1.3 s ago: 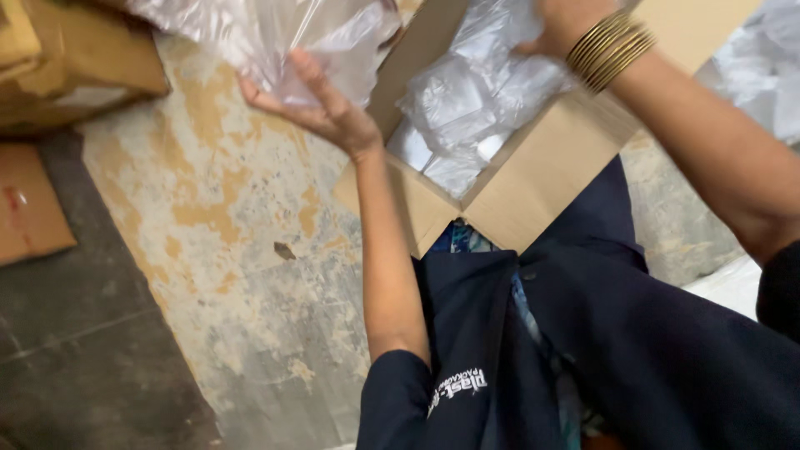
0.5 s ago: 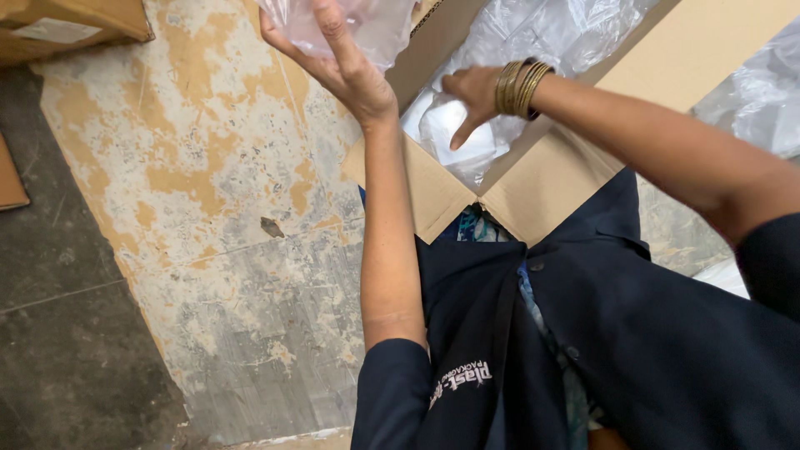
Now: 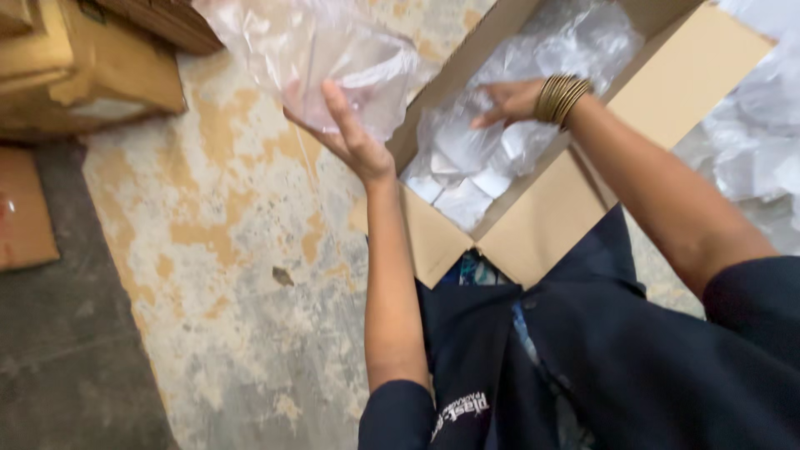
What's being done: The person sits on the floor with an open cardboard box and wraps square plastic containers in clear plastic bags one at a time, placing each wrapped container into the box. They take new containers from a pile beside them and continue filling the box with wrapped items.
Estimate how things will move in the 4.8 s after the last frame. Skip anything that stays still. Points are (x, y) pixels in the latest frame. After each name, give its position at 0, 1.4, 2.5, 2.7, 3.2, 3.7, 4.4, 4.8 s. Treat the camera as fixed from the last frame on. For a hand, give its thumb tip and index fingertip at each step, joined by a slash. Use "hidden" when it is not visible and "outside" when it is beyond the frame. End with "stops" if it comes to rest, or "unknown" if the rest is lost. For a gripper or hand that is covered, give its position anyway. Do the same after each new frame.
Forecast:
square plastic container in clear bag: (344, 77) (347, 84) (365, 207) (395, 208) (447, 165) (463, 144) (477, 152) (482, 164)
square plastic container in clear bag: (469, 131) (483, 140) (483, 140) (483, 140) hidden hidden hidden hidden
left hand: (329, 90)/(298, 80) (315, 94)/(290, 75) (358, 221)/(326, 200) (389, 219)/(358, 198) (462, 170)/(435, 155) (438, 161)/(444, 128) (472, 167)/(444, 125) (467, 169)/(444, 134)
right hand: (472, 127)/(475, 86) (497, 64)/(486, 39) (484, 147)/(505, 119) (505, 164)/(523, 156) (502, 108)/(520, 66) (499, 171)/(523, 112) (488, 197)/(506, 109) (496, 212)/(504, 111)

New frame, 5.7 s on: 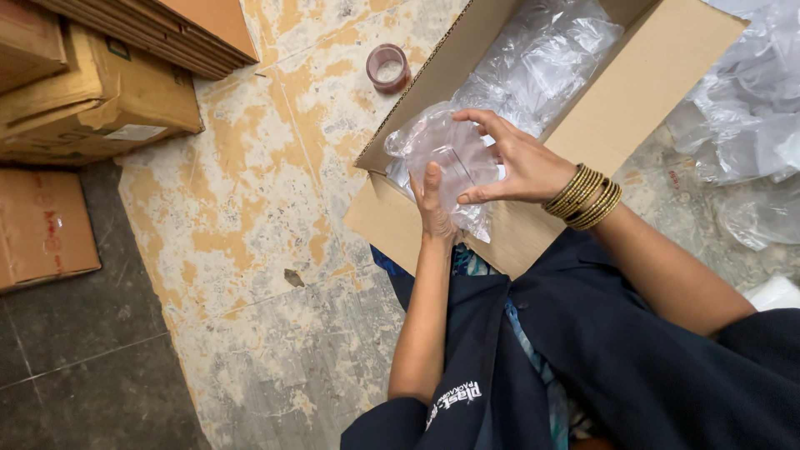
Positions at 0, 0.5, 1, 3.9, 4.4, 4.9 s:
square plastic container in clear bag: (450, 153) (453, 150) (475, 103) hidden hidden hidden
left hand: (433, 167)/(426, 137) (421, 159)/(454, 130) (468, 212)/(430, 151) (361, 154)/(356, 173) (458, 142)/(430, 137) (620, 122)/(611, 87)
right hand: (465, 203)/(457, 115) (465, 177)/(454, 95) (464, 100)/(484, 66) outside unknown

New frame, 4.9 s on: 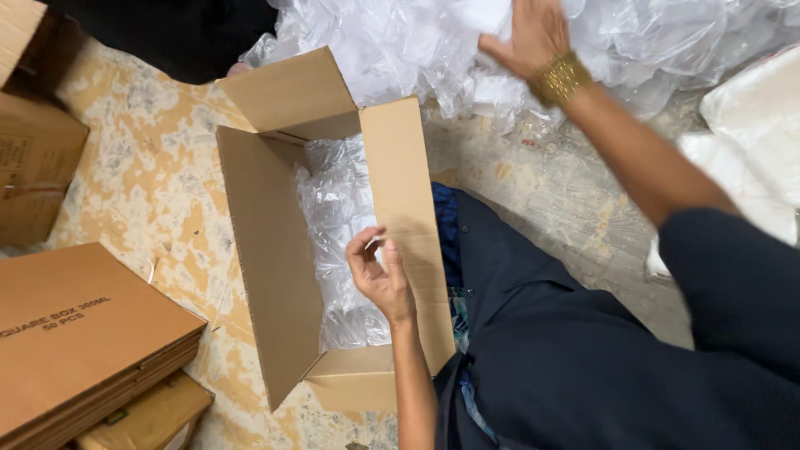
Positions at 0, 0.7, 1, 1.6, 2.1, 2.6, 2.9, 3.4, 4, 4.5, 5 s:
square plastic container in clear bag: (498, 19) (335, 320) (328, 323) (333, 320) (295, 180) (318, 161) stops
square plastic container in clear bag: hidden (579, 67) (545, 61) (359, 190) (355, 164) (355, 164) (355, 164) (355, 164) (355, 164) hidden hidden
square plastic container in clear bag: hidden hidden hidden hidden hidden hidden hidden (544, 108) (518, 170) (506, 199) (503, 200)
square plastic container in clear bag: hidden hidden hidden hidden hidden hidden hidden hidden hidden (587, 138) (601, 121)
left hand: (395, 238)/(367, 227) (317, 320)/(296, 318) (333, 323)/(299, 335) (328, 325)/(309, 329) (320, 269)/(298, 266) (344, 329)/(325, 325) (346, 331)/(325, 328) (340, 333)/(327, 329) (375, 299)/(369, 293) (460, 231)/(451, 213) (438, 253)/(435, 241)
right hand: (468, 35)/outside (536, 113)/(546, 48) (528, 83)/(554, 19) (342, 201)/(330, 160) (327, 209)/(281, 150) (321, 212)/(303, 158) (313, 197)/(316, 195) (524, 135)/(538, 70) (505, 186)/(531, 137) (512, 202)/(520, 165) (569, 147)/(605, 126)

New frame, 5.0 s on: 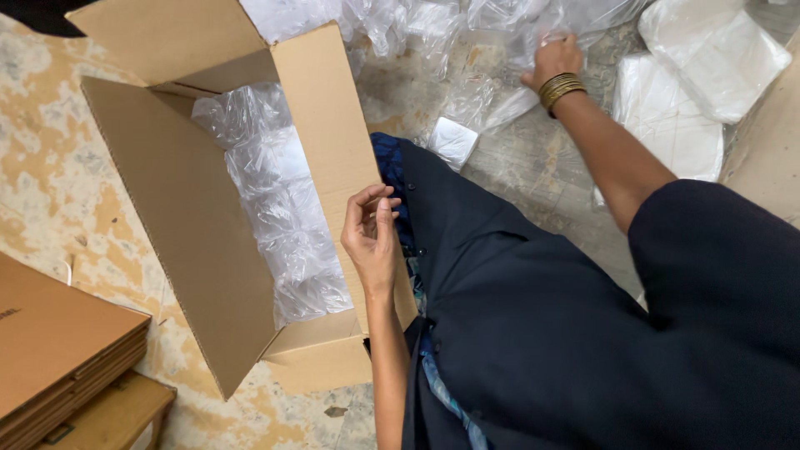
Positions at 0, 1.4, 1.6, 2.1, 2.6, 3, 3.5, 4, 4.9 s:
square plastic container in clear bag: (452, 141) (452, 141) (452, 141) (452, 141) (452, 141) (451, 138) (448, 134) (446, 131) (278, 268)
square plastic container in clear bag: (544, 44) (285, 95) (280, 98) (276, 98) (276, 98) hidden hidden hidden hidden
square plastic container in clear bag: hidden hidden hidden (414, 39) (421, 41) (373, 217) (315, 262) (295, 282) (264, 349)
left hand: (386, 201)/(382, 189) (308, 286)/(281, 288) (304, 288)/(277, 289) (312, 290)/(287, 288) (297, 290)/(283, 288) (422, 206)/(326, 182) (340, 255)/(280, 247) (315, 264)/(270, 261) (290, 271)/(263, 274)
right hand: (513, 77)/(548, 50) (313, 117)/(254, 77) (318, 133)/(271, 96) (267, 152)/(249, 142) (429, 60)/(432, 2) (432, 221)/(420, 183) (403, 225)/(378, 198) (438, 147)/(444, 85) (306, 276)/(270, 217)

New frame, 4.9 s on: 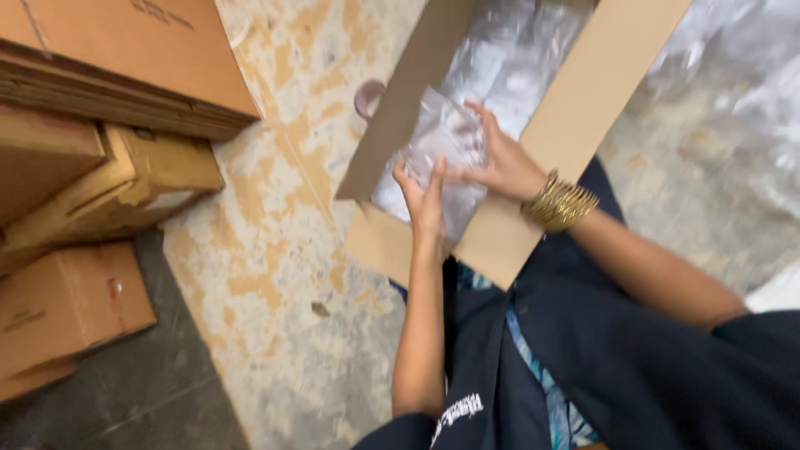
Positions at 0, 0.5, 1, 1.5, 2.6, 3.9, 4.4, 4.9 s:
square plastic container in clear bag: (446, 148) (447, 186) (443, 180) (448, 185) (446, 194) (410, 187) (419, 182) (477, 167)
left hand: (441, 161)/(407, 149) (415, 176)/(421, 145) (455, 193)/(420, 149) (446, 187)/(418, 153) (435, 196)/(419, 164) (410, 206)/(390, 179) (414, 210)/(394, 178) (462, 161)/(451, 147)
right hand: (460, 172)/(474, 106) (457, 200)/(455, 134) (461, 220)/(448, 137) (460, 217)/(447, 143) (462, 225)/(445, 154) unknown

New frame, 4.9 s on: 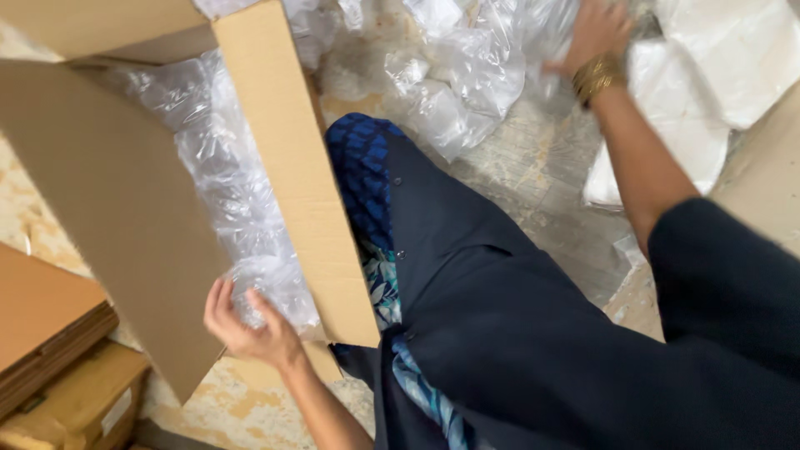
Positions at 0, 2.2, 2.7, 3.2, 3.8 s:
square plastic container in clear bag: (260, 290) (221, 265) stops
square plastic container in clear bag: hidden hidden (366, 121) (204, 353) (210, 193)
square plastic container in clear bag: (440, 115) (440, 115) (440, 115) (463, 114) (232, 114)
left hand: (248, 287)/(229, 282) (309, 267)/(268, 267) (360, 225)/(276, 202) (217, 341)/(156, 374) (258, 197)/(206, 158)

